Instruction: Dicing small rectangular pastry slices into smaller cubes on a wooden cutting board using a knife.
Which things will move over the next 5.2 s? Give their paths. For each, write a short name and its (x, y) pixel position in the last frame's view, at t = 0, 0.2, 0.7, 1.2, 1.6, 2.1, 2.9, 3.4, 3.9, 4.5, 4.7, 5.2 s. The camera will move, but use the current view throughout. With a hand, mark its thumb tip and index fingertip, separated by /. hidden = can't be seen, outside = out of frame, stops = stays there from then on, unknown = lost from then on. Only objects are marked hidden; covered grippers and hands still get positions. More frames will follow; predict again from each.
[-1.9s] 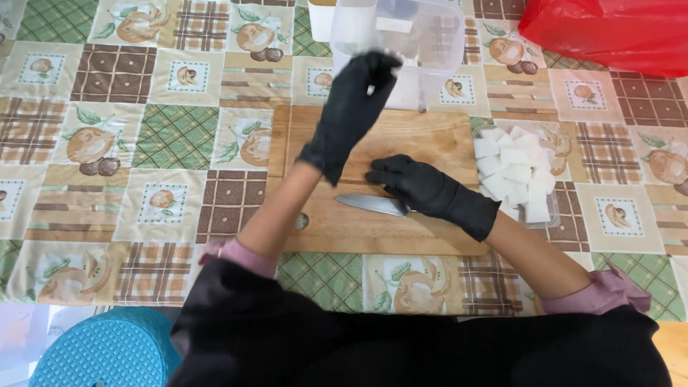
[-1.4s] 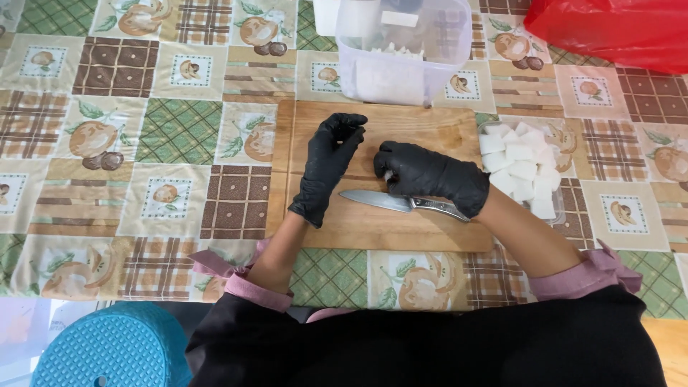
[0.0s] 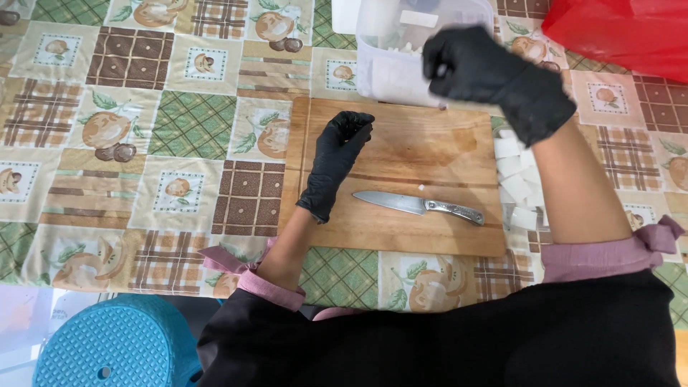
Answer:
left hand: (369, 128)/(371, 119) (367, 127)/(368, 119) (369, 125)/(368, 118) (369, 129)/(369, 121) (369, 128)/(368, 120) (365, 127)/(367, 118) (512, 157)/(515, 141) (528, 163)/(523, 143) (527, 162)/(519, 143) (488, 159)/(485, 141) (486, 160)/(480, 145) (478, 150)/(476, 140)
right hand: (433, 87)/(426, 76) (442, 44)/(436, 26) (426, 161)/(413, 155) (419, 201)/(412, 189) (433, 118)/(423, 101) (489, 41)/(472, 32) (554, 168)/(555, 155) (550, 167)/(549, 155) (549, 167)/(549, 155) (554, 163)/(554, 151) (521, 164)/(524, 144) (484, 158)/(487, 146)

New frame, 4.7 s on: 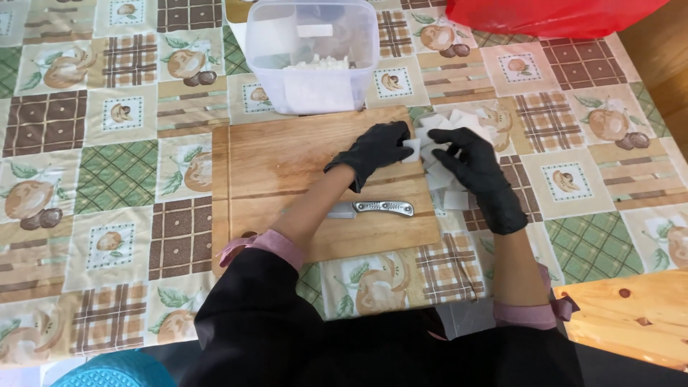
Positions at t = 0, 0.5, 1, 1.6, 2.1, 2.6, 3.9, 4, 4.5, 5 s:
small steel knife: (353, 209) (353, 209) (353, 209) (353, 209) (353, 209) (355, 207) (367, 162) stops
white rectangular pastry slice: (411, 149) (401, 144) (336, 167) (329, 174) (328, 170) (325, 175) (327, 169) stops
left hand: (412, 151)/(406, 137) (399, 144)/(395, 134) (331, 166)/(330, 155) (319, 167)/(320, 152) (333, 175)/(325, 138) (312, 177)/(305, 152) (343, 198)/(338, 175) stops
right hand: (435, 150)/(433, 131) (395, 152)/(397, 139) (335, 164)/(340, 158) (326, 165)/(332, 162) (324, 164)/(326, 155) (350, 217)/(346, 194) (368, 159)/(361, 154) stops

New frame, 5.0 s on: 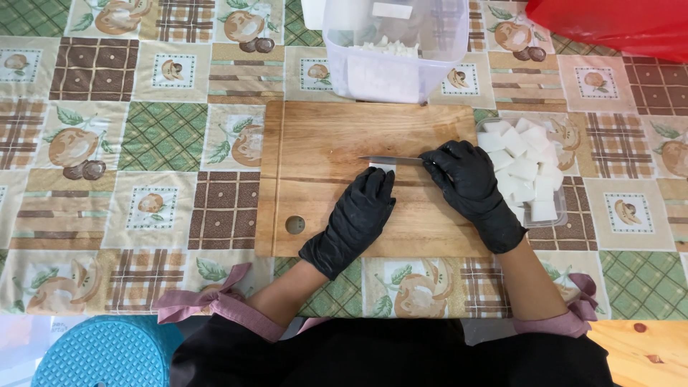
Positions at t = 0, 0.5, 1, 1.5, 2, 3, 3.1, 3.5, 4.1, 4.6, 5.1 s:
small steel knife: (419, 161) (416, 166) (420, 166) (419, 171) (414, 172) (427, 179) (426, 178) (438, 173) (400, 193) (395, 195) (394, 181)
left hand: (394, 201)/(393, 175) (394, 201)/(393, 175) (394, 202)/(393, 176) (392, 202)/(393, 177) (393, 203)/(393, 178) (354, 167)/(360, 142) (354, 166)/(359, 140) (363, 172)/(363, 147) (384, 173)/(386, 156) stops
right hand: (430, 163)/(423, 155) (427, 167)/(421, 160) (430, 169)/(424, 161) (430, 173)/(424, 164) (422, 175)/(417, 168) (436, 178)/(432, 172) (436, 177)/(432, 173) (448, 183)/(446, 171) (400, 221)/(404, 192) (390, 220)/(397, 192) (385, 207)/(393, 177)

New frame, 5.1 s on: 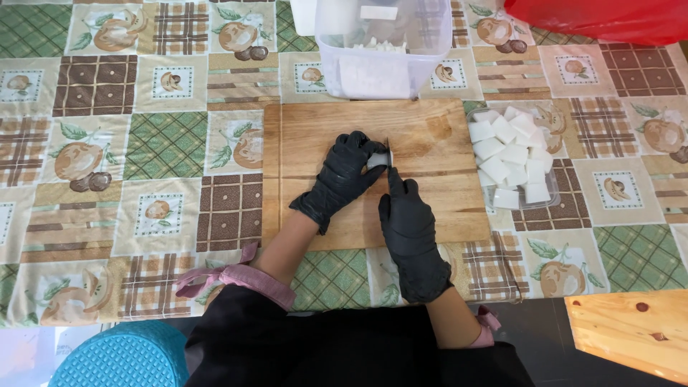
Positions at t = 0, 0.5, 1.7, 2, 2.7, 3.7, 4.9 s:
small steel knife: (391, 172) (396, 180) (386, 175) (391, 181) (384, 182) (387, 179) (378, 180)
right hand: (385, 197)/(391, 168) (394, 206)/(398, 181) (383, 200)/(385, 171) (390, 208)/(394, 182) (384, 207)/(386, 182) (387, 204)/(389, 180) (376, 207)/(380, 180)

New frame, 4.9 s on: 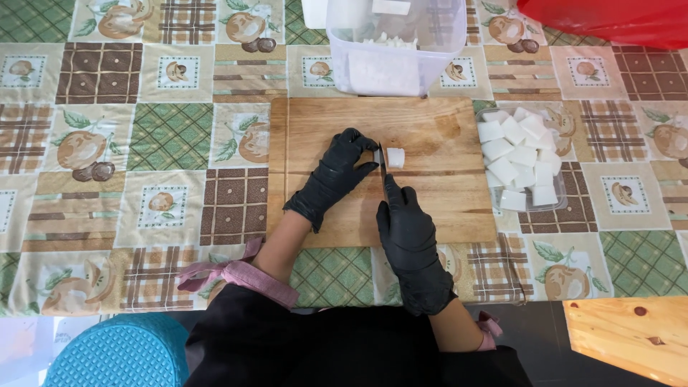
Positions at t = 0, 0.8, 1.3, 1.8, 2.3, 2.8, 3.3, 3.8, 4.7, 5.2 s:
small steel knife: (385, 178) (388, 175) (393, 207) (401, 201) stops
white rectangular pastry slice: (390, 157) (390, 158) (387, 157) (389, 156) (389, 159) (388, 154) (402, 103) hidden hidden hidden
left hand: (378, 161)/(377, 145) (376, 160)/(375, 143) (365, 154)/(364, 133) (389, 167)/(379, 138) (387, 165)/(380, 141) (394, 169)/(379, 146) (409, 121)/(402, 103) (408, 26)/outside (379, 57)/(377, 56) (358, 125)/(352, 116)
right hand: (381, 205)/(387, 178) (388, 198)/(389, 172) (403, 205)/(387, 191) (403, 186)/(398, 162) (391, 168)/(391, 143) (384, 165)/(387, 143) (398, 124)/(397, 93) (426, 7)/outside (399, 98)/(388, 102) (380, 161)/(376, 153)

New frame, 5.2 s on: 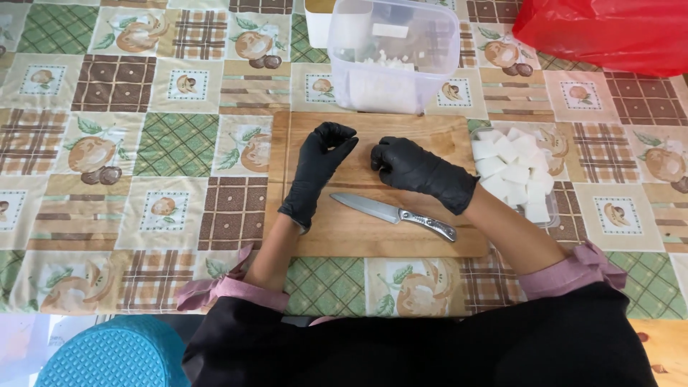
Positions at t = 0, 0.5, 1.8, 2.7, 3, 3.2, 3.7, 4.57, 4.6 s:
small steel knife: (396, 214) (396, 214) (396, 214) (396, 214) (396, 214) (396, 214) (396, 214) (419, 149) (417, 150)
white rectangular pastry slice: hidden hidden hidden (476, 138) (426, 139) (414, 148) (386, 169) (377, 161) (376, 161)
left hand: (356, 138)/(351, 130) (351, 140)/(348, 134) (477, 158)/(480, 136) (483, 144)/(476, 130) (423, 140)/(430, 119) (376, 154)/(387, 139) (389, 176)/(387, 158) (401, 194)/(393, 168) (401, 196)/(392, 169)
right hand: (378, 173)/(374, 165) (394, 101)/(390, 91) (518, 157)/(519, 142) (515, 159)/(515, 146) (512, 154)/(509, 141) (502, 152)/(498, 141) (417, 208)/(414, 193) (426, 150)/(420, 141) (425, 151)/(419, 142)

